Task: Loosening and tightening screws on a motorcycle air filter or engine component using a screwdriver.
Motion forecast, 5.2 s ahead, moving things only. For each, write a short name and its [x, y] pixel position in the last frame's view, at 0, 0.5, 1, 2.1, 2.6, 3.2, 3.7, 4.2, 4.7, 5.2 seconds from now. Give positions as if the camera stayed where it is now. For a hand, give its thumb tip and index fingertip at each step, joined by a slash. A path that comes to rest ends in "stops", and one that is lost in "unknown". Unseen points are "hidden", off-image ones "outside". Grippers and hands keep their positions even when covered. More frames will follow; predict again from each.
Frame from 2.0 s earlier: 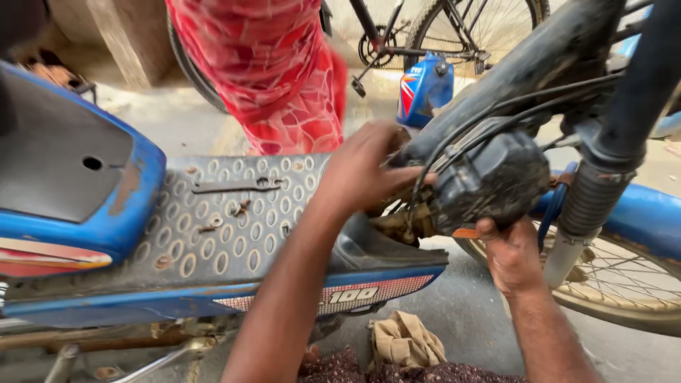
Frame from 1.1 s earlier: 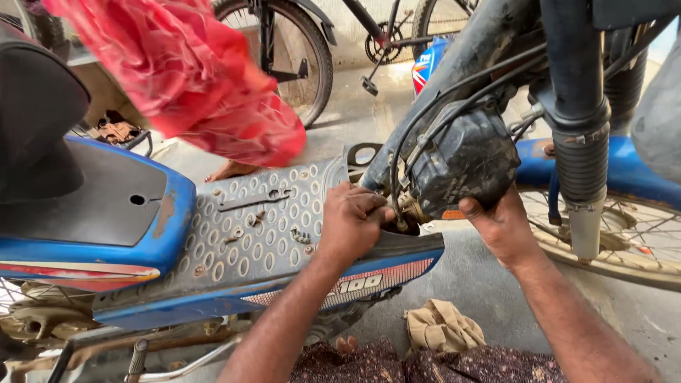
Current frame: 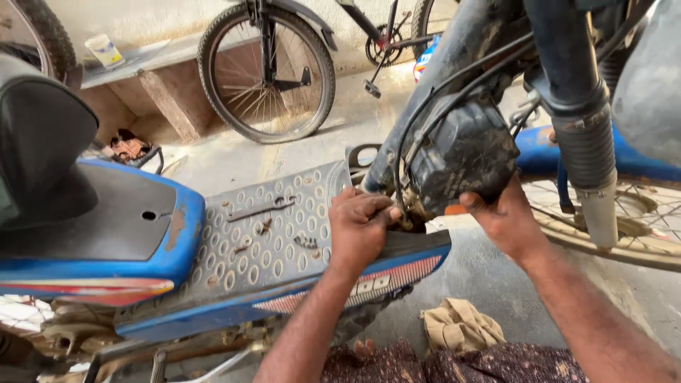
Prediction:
black plastic air filter box: [463, 154] [463, 148] [469, 150] [467, 151] [461, 175] [469, 151] [471, 156] [462, 153] [469, 157] [484, 156]
left hand: [396, 211]/[391, 205] [408, 203]/[395, 195] [417, 203]/[405, 191] [412, 211]/[393, 187] [404, 200]/[394, 184] [403, 197]/[395, 187] [408, 202]/[389, 196] [406, 194]/[388, 197] [408, 197]/[389, 182] [470, 183]/[400, 99]
right hand: [462, 192]/[477, 153] [463, 191]/[472, 156] [461, 193]/[477, 154] [460, 191]/[466, 162] [451, 186]/[467, 157] [459, 193]/[469, 152] [460, 197]/[467, 157] [453, 197]/[473, 156] [458, 198]/[465, 165] [464, 194]/[474, 162]

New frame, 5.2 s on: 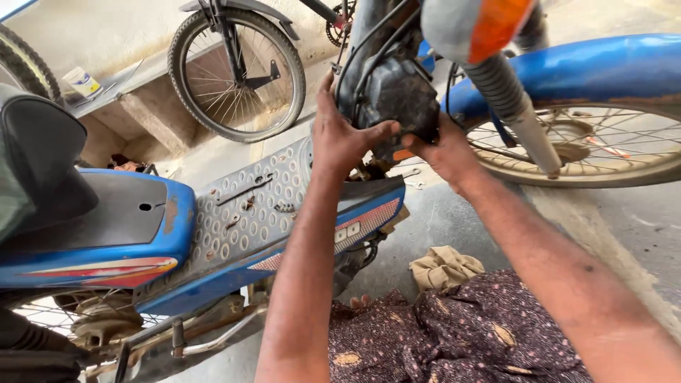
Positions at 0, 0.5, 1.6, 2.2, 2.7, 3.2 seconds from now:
green-handled screwdriver: hidden hidden [468, 260] [481, 276] [493, 289] [494, 289]
black plastic air filter box: [398, 101] [379, 97] stops
left hand: [397, 127]/[328, 72] [418, 179]/[385, 154] [258, 184]/[254, 184] [269, 204]/[262, 202] [253, 208]/[246, 207] [304, 257]/[303, 246]
right hand: [401, 141]/[409, 116] [449, 295]/[456, 277] [438, 309]/[436, 310] [489, 277]/[488, 273] [514, 302]/[518, 293] [515, 301]/[514, 296]

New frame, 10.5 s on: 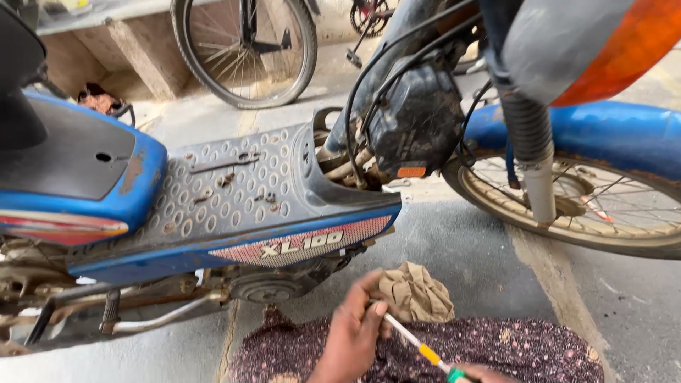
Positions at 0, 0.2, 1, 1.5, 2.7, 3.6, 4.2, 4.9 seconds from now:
green-handled screwdriver: [436, 361] [451, 342] [452, 316] [424, 250] [390, 151] [382, 164] [384, 169] [374, 178]
small metal screw: hidden hidden [389, 258] [377, 172] [372, 98] [363, 99] stops
left hand: [384, 304]/[387, 283] [377, 282]/[380, 273] [380, 251]/[396, 256] [371, 175]/[387, 164] [382, 118]/[380, 101] [387, 159]/[406, 137] [397, 157]/[408, 134] [393, 175]/[406, 141]
right hand: [469, 380]/[459, 353] [476, 377]/[465, 345] [468, 349]/[476, 325] [438, 286]/[448, 257] [403, 195]/[409, 155] [370, 208]/[380, 175] [385, 227]/[412, 194] [379, 229]/[413, 203]

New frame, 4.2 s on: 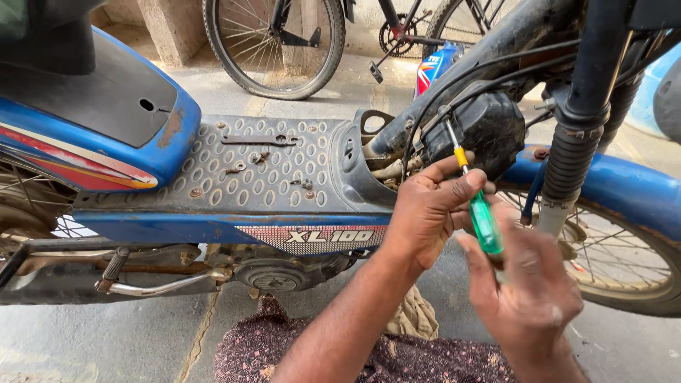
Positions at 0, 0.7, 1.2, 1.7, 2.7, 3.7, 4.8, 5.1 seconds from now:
green-handled screwdriver: [470, 183] [462, 189] [467, 186] [463, 182] [461, 175] [365, 191] [365, 191] [365, 275]
left hand: [474, 175]/[476, 156] [472, 190]/[475, 162] [472, 179]/[480, 163] [462, 175]/[483, 156] [456, 169]/[475, 156] [433, 201]/[440, 186] [350, 324]/[346, 322] [346, 329]/[357, 314]
right hand: [459, 237]/[504, 211] [452, 239]/[498, 220] [466, 235]/[506, 222] [467, 232]/[504, 223] [453, 229]/[485, 212] [430, 234]/[436, 205] [370, 322]/[371, 311] [408, 305]/[408, 295]

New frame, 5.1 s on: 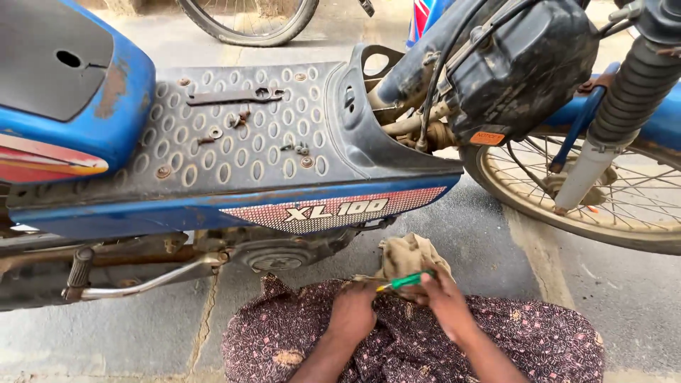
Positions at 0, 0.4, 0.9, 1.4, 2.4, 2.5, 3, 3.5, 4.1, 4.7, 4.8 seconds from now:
green-handled screwdriver: [396, 284] [547, 263] [530, 143] [521, 139] [543, 166] [531, 147] [523, 162] [611, 171] outside outside outside
small metal screw: hidden hidden [277, 157] [277, 157] [277, 157] [277, 157] [277, 157] [286, 145] [296, 132] hidden hidden
left hand: [360, 305]/[370, 288] [449, 198]/[440, 178] [509, 117]/[495, 66] [505, 117]/[492, 71] [558, 160]/[559, 114] [551, 163]/[541, 117] [558, 166]/[541, 137] [311, 157]/[317, 133] [308, 130]/[307, 121] [460, 272]/[465, 263] [472, 276]/[473, 268]
right hand: [426, 275]/[424, 263] [556, 272]/[583, 262] [533, 189]/[563, 190] [529, 182]/[552, 191] [531, 206]/[555, 198] [514, 204]/[545, 199] [509, 209]/[534, 206] [631, 228]/[668, 232] [586, 295]/[605, 291] [480, 297]/[493, 265] [477, 288]/[490, 263]

